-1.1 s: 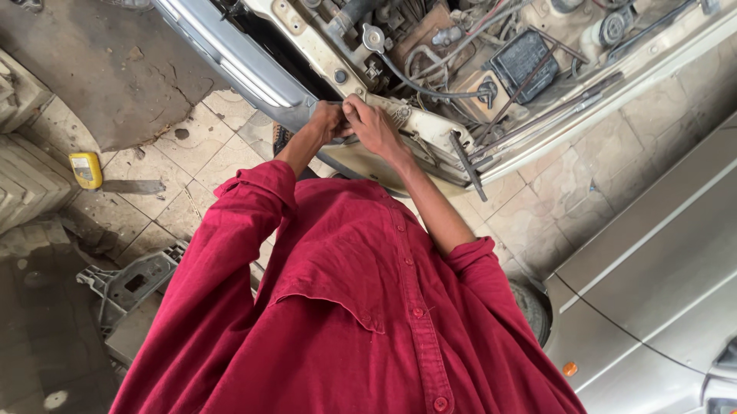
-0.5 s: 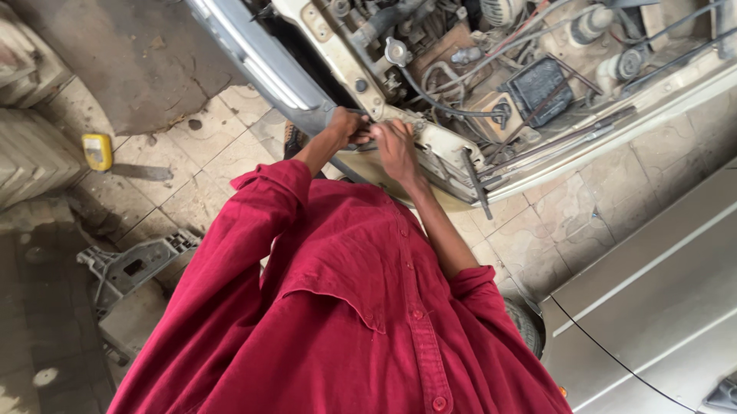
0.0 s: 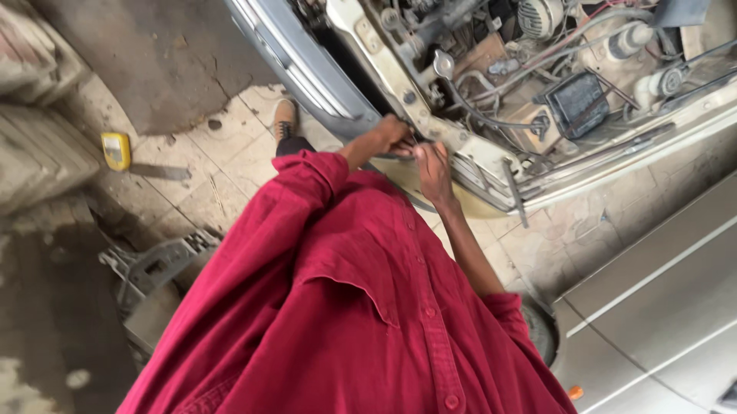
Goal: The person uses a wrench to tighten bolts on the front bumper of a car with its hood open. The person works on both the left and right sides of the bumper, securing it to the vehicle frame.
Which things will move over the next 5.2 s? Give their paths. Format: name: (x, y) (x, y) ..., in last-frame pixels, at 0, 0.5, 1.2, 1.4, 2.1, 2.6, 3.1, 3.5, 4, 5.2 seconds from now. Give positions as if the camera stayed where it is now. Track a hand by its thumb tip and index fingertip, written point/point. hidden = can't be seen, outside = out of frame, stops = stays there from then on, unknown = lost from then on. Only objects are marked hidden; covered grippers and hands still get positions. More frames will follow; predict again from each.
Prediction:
small metal wrench: (413, 141) (325, 78) outside outside outside outside hidden hidden hidden hidden
left hand: (421, 127)/(422, 138) (325, 66)/(336, 60) outside outside outside outside outside outside outside outside
right hand: (421, 150)/(416, 153) (319, 96)/(319, 92) outside outside outside outside outside outside outside outside

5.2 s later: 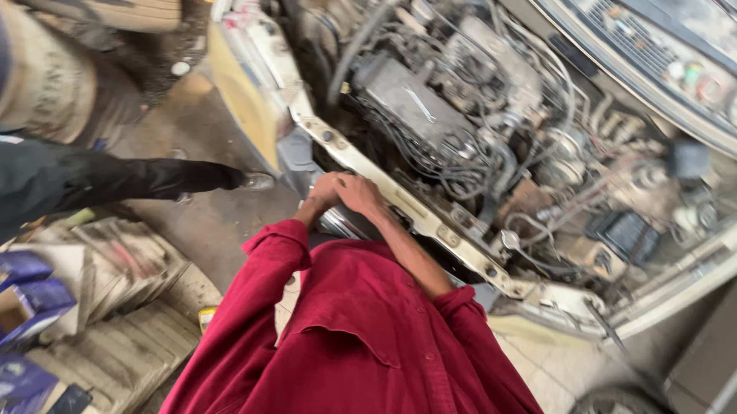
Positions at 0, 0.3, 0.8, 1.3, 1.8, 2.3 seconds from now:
left hand: (357, 185)/(357, 181) (346, 180)/(345, 176) (353, 183)/(353, 187) (361, 184)/(367, 181) (368, 182)/(376, 179) (370, 176)/(380, 171)

